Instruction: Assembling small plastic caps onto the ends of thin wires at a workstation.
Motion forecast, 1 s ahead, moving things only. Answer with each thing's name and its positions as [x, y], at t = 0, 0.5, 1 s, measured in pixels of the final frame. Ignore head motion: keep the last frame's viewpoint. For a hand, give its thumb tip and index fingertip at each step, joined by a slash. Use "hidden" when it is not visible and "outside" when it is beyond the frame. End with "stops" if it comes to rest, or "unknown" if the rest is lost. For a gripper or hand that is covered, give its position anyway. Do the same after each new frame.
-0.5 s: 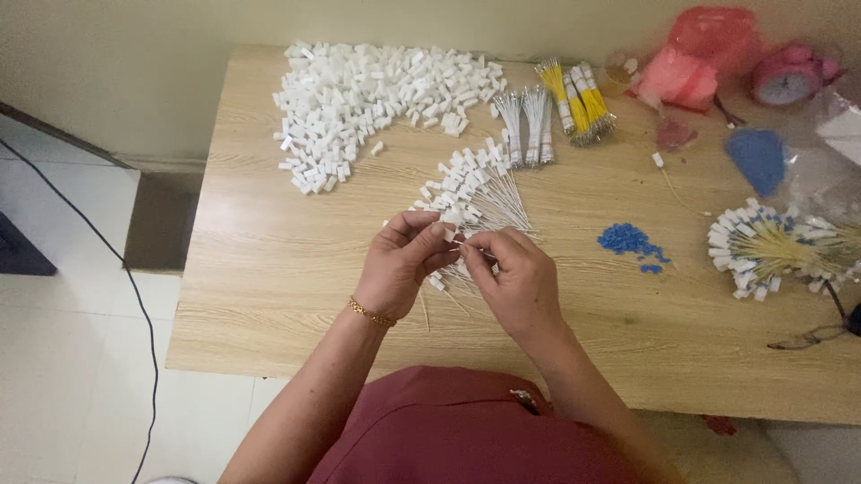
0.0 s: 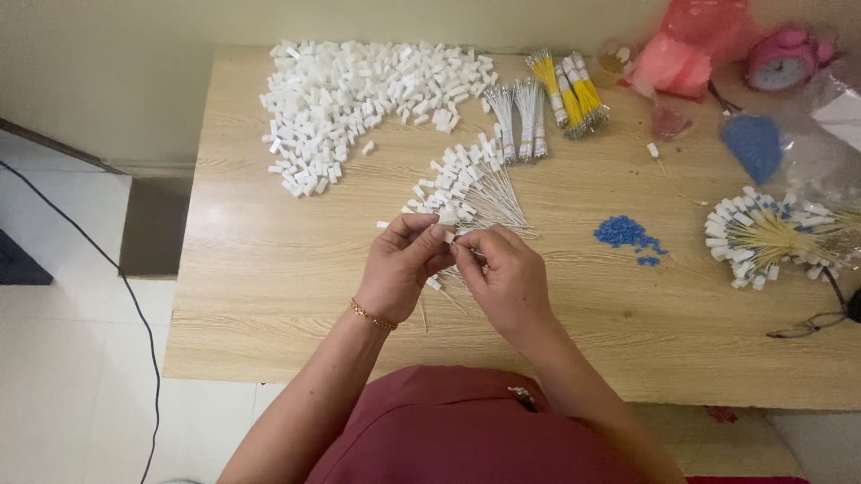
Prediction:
thin white wire: [470, 250] [465, 249] [503, 232]
right hand: [461, 247]/[460, 248] [455, 244]/[460, 246] [523, 236]/[520, 239]

